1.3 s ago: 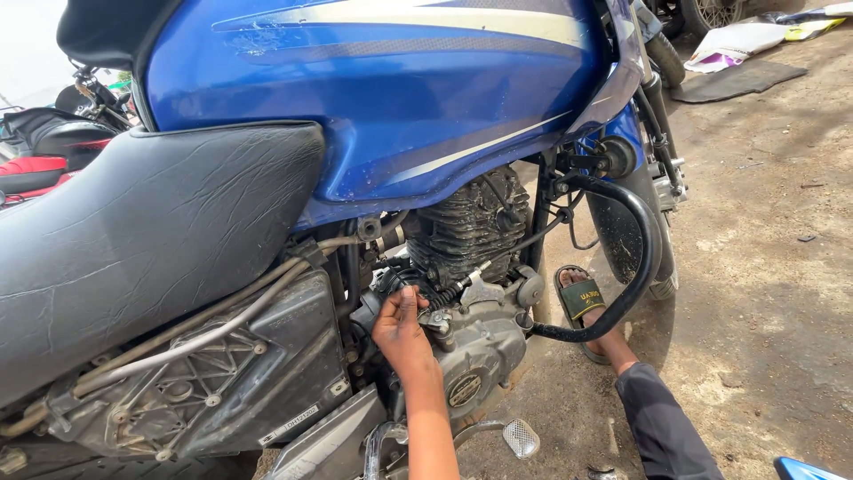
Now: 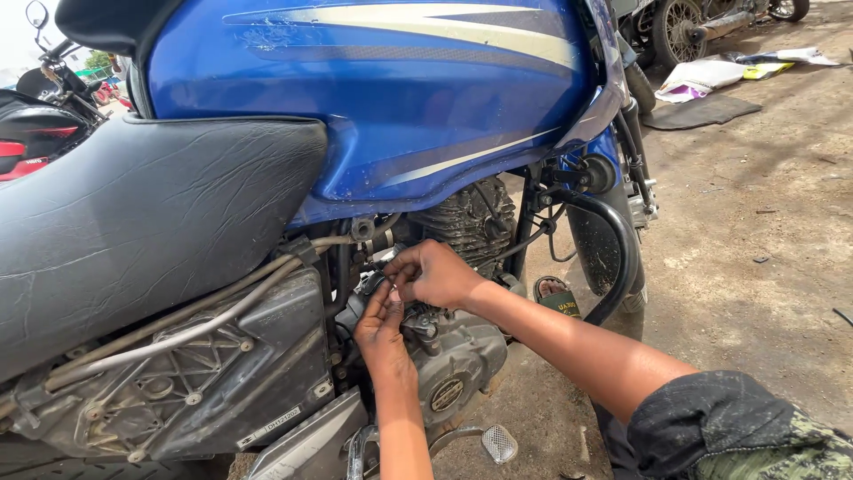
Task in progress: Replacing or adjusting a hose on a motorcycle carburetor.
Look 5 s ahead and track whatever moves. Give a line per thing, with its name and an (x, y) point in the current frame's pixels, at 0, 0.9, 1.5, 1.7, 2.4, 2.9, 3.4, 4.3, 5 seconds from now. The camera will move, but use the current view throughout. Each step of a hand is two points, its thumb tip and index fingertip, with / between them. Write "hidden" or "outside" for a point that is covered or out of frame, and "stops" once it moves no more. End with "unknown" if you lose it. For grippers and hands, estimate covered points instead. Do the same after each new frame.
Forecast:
left hand: (398, 295)/(391, 280) (379, 267)/(385, 271) stops
right hand: (394, 299)/(391, 279) (394, 293)/(415, 297) (388, 281)/(405, 301) (392, 287)/(410, 298) (389, 282)/(407, 286) (389, 280)/(409, 292) (390, 281)/(405, 301) (407, 295)/(425, 294) (415, 291)/(427, 284)

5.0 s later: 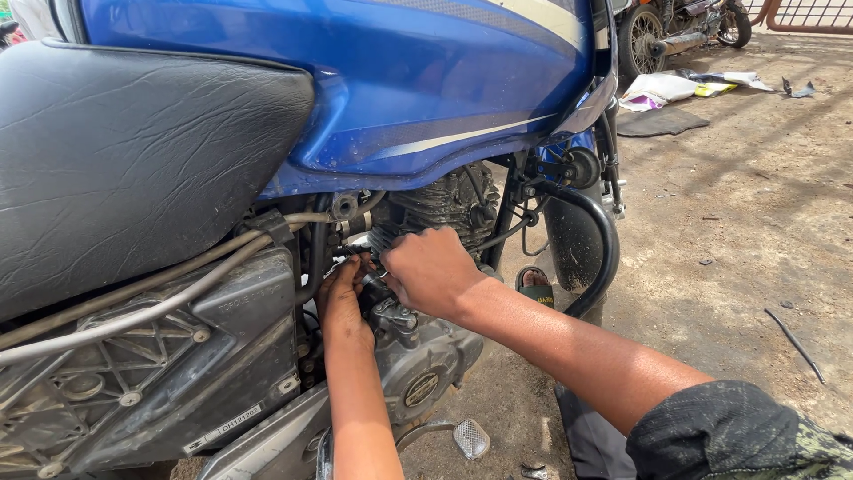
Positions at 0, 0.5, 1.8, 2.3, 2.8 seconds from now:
right hand: (392, 281)/(404, 274) (386, 276)/(397, 265) (371, 285)/(394, 267) (379, 287)/(398, 272) (379, 278)/(397, 278)

